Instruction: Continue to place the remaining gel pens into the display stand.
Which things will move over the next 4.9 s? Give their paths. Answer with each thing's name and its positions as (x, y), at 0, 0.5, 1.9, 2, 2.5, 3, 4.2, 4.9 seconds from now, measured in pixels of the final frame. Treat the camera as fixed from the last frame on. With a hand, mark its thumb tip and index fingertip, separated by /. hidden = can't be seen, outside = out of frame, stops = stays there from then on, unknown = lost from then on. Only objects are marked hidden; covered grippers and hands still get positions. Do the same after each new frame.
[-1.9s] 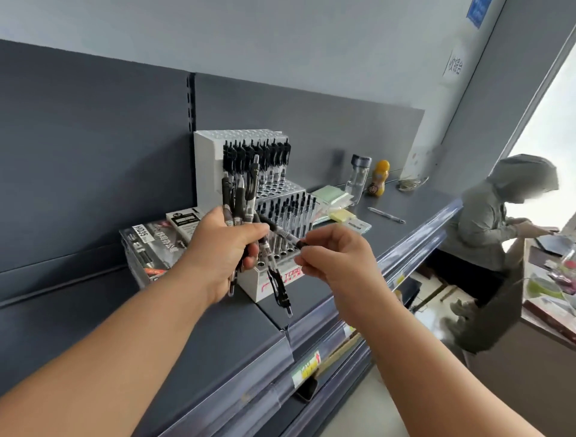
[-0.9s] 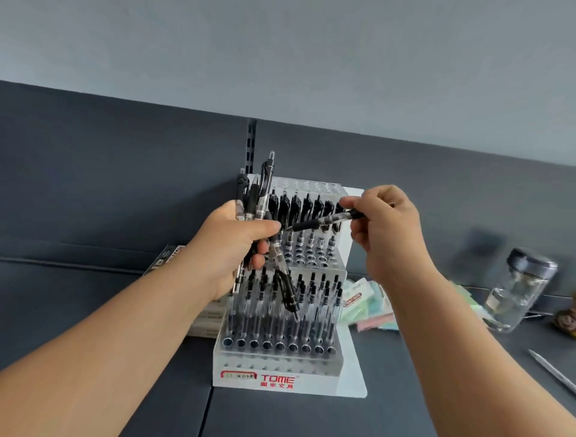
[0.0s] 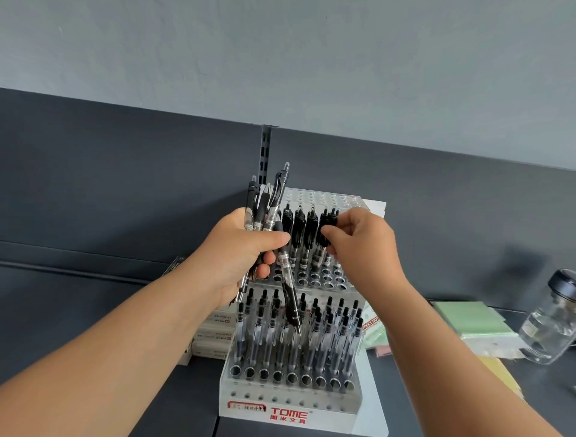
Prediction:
bunch of black gel pens: (258, 225) (259, 223) (266, 247) (264, 248) (280, 247) (278, 244) (308, 256) hidden
black gel pen: (288, 278) (292, 272) (346, 231) (338, 243) (333, 251) hidden hidden hidden
black gel pen: (275, 203) (274, 200) (282, 226) (281, 226) (300, 232) (344, 224) hidden hidden
black gel pen: hidden hidden hidden hidden hidden hidden (312, 255) (328, 248)
left hand: (288, 237)/(265, 216) (291, 233)/(277, 220) (281, 238)/(281, 240) (280, 238)/(280, 240) (294, 243)/(297, 244) (297, 238)/(298, 241) (320, 246)/(333, 255) (319, 250)/(317, 240)
right hand: (328, 222)/(330, 228) (324, 228)/(328, 238) (357, 202)/(355, 201) (345, 215)/(345, 215) (340, 205)/(347, 207) (372, 199)/(365, 192) (330, 224)/(321, 229) (344, 233)/(336, 222)

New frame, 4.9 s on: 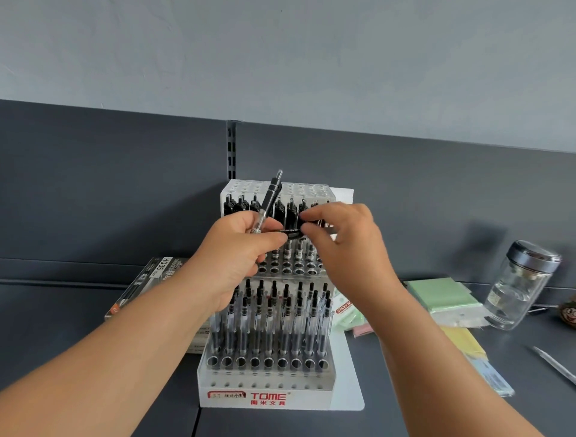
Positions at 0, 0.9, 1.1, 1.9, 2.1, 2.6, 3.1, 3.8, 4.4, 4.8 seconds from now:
black gel pen: (293, 234) (328, 223) (325, 236) hidden hidden hidden hidden hidden hidden hidden
black gel pen: (262, 218) (251, 236) (249, 238) (230, 229) (234, 209) (228, 231) (226, 235) hidden hidden hidden
left hand: (284, 237)/(282, 228) (254, 224)/(270, 237) (252, 226)/(268, 237) (218, 227)/(230, 244) (206, 245)/(213, 247) (206, 285)/(221, 251) (202, 296)/(219, 259) (87, 310)/(90, 260) outside unknown
right hand: (307, 219)/(299, 210) (335, 204)/(331, 203) (329, 224)/(326, 223) (242, 195)/(234, 202) (243, 176)/(237, 176) (223, 208)/(224, 205) (224, 217)/(227, 224) (113, 243)/(117, 221) outside outside

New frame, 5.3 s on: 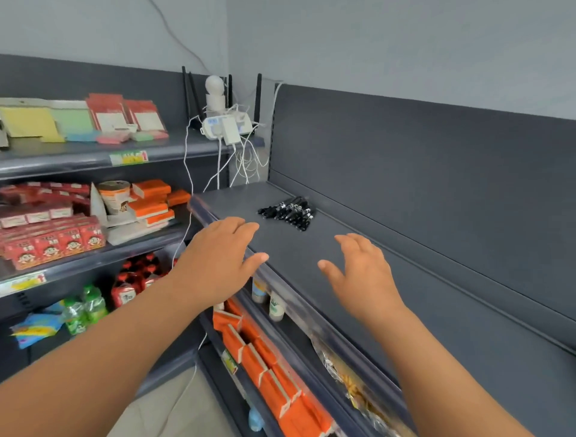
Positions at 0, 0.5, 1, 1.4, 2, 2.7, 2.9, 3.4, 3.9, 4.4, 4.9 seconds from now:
handful of black gel pens: (290, 213) (290, 213) (290, 213) (291, 208) (287, 211) (288, 204) (294, 203) (338, 227) (514, 380) outside hidden
black gel pen: hidden hidden hidden hidden hidden (310, 206) (317, 209) (369, 227) outside hidden hidden
left hand: (267, 251)/(258, 219) (275, 196)/(268, 182) (285, 197)/(279, 192) (291, 203)/(289, 194) (290, 203)/(290, 197) (293, 194)/(300, 188) (305, 195)/(304, 194) (363, 217)/(359, 217) outside unknown
right hand: (322, 258)/(337, 233) (303, 210)/(316, 201) (294, 203)/(312, 204) (293, 208)/(307, 207) (295, 208)/(305, 204) (310, 209)/(314, 195) (317, 210)/(322, 198) (360, 235)/(374, 225) (573, 423)/outside unknown

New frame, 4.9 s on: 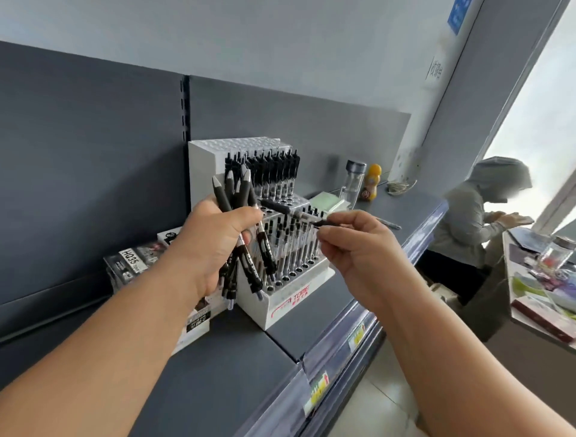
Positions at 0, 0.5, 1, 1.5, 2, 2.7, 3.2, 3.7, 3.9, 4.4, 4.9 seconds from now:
handful of black gel pens: (239, 236) (211, 218) (233, 214) (235, 213) (232, 203) (241, 216) (233, 217) (232, 217) (232, 218) (237, 207) (248, 205)
black gel pen: (301, 215) (283, 169) (260, 166) (254, 186) hidden hidden hidden hidden hidden hidden hidden
black gel pen: (261, 232) (228, 213) (241, 201) (243, 199) (246, 177) (274, 157) (286, 153) (271, 167) (263, 184) (280, 179) hidden
black gel pen: hidden hidden hidden hidden hidden hidden (230, 215) (230, 216) (231, 217) (233, 204) (264, 175)
left hand: (261, 213)/(254, 205) (227, 195)/(223, 188) (236, 190)/(234, 188) (239, 188)/(237, 184) (238, 167)/(227, 166) (249, 181)/(237, 182) (233, 179)/(230, 191) (231, 180)/(229, 190) (232, 181)/(231, 192) (232, 166)/(233, 182) (236, 143)/(232, 169)
right hand: (316, 232)/(328, 221) (293, 149)/(294, 148) (260, 144)/(262, 142) (255, 174)/(253, 175) (265, 189)/(265, 191) (287, 137)/(289, 142) (284, 122)/(292, 124) (267, 138)/(269, 139) (258, 162)/(260, 163) (278, 168)/(281, 173) (283, 179)/(283, 172)

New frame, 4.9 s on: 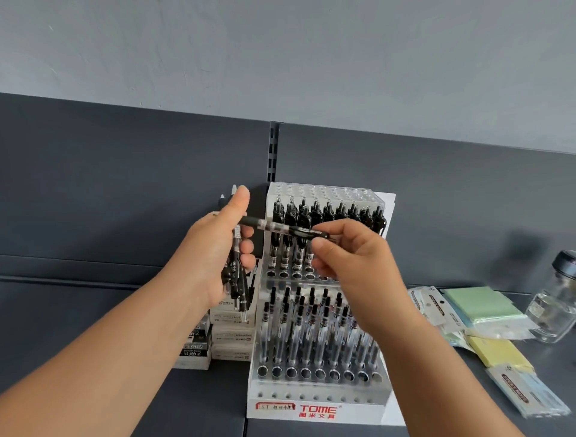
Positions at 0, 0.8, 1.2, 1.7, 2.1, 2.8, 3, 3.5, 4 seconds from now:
handful of black gel pens: (237, 257) (241, 268) (241, 271) (252, 268) (266, 271) (252, 264) (254, 268) (269, 268) (275, 258)
black gel pen: (281, 229) (349, 211) (315, 233) (323, 238) hidden hidden hidden hidden hidden
black gel pen: hidden hidden (249, 259) (263, 258) (315, 250) (293, 250) (298, 230) (334, 230) (335, 244)
left hand: (250, 187)/(250, 214) (251, 232)/(259, 231) (252, 236)/(258, 235) (271, 240)/(275, 236) (293, 244)/(296, 246) (292, 223)/(279, 230) (282, 219)/(279, 232) (281, 232)/(291, 233) (286, 228)/(297, 225)
right hand: (311, 242)/(310, 233) (370, 180)/(374, 173) (318, 206)/(318, 197) (322, 219)/(329, 213) (344, 218)/(343, 218) (303, 249)/(294, 235) (313, 239)/(301, 235) (340, 216)/(338, 216) (338, 229)/(339, 227)

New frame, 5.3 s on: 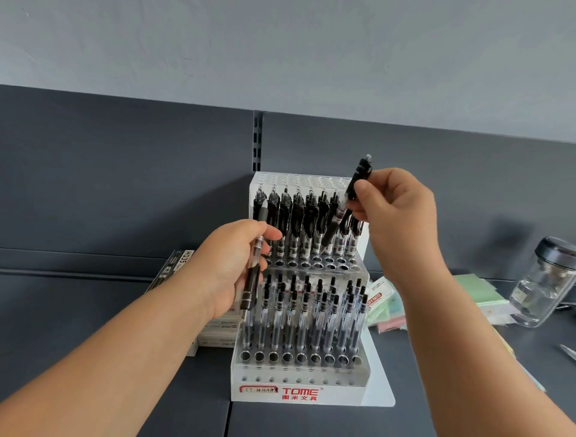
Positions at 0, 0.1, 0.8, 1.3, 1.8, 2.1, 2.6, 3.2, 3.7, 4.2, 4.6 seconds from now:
black gel pen: (256, 257) (260, 256) (283, 218) (334, 229) (355, 209) (338, 229) (338, 233) hidden hidden hidden hidden
left hand: (262, 228)/(284, 237) (265, 225)/(287, 232) (275, 202)/(279, 198) (304, 247)/(304, 232) (313, 269)/(303, 243) (313, 273)/(300, 246) (316, 272)/(301, 246) (231, 308)/(209, 255) unknown
right hand: (361, 181)/(356, 183) (345, 187)/(341, 189) (337, 213)/(333, 231) (369, 214)/(377, 213) (371, 183)/(365, 182) (346, 206)/(342, 205) (343, 215)/(341, 216) (286, 280)/(290, 240) outside unknown

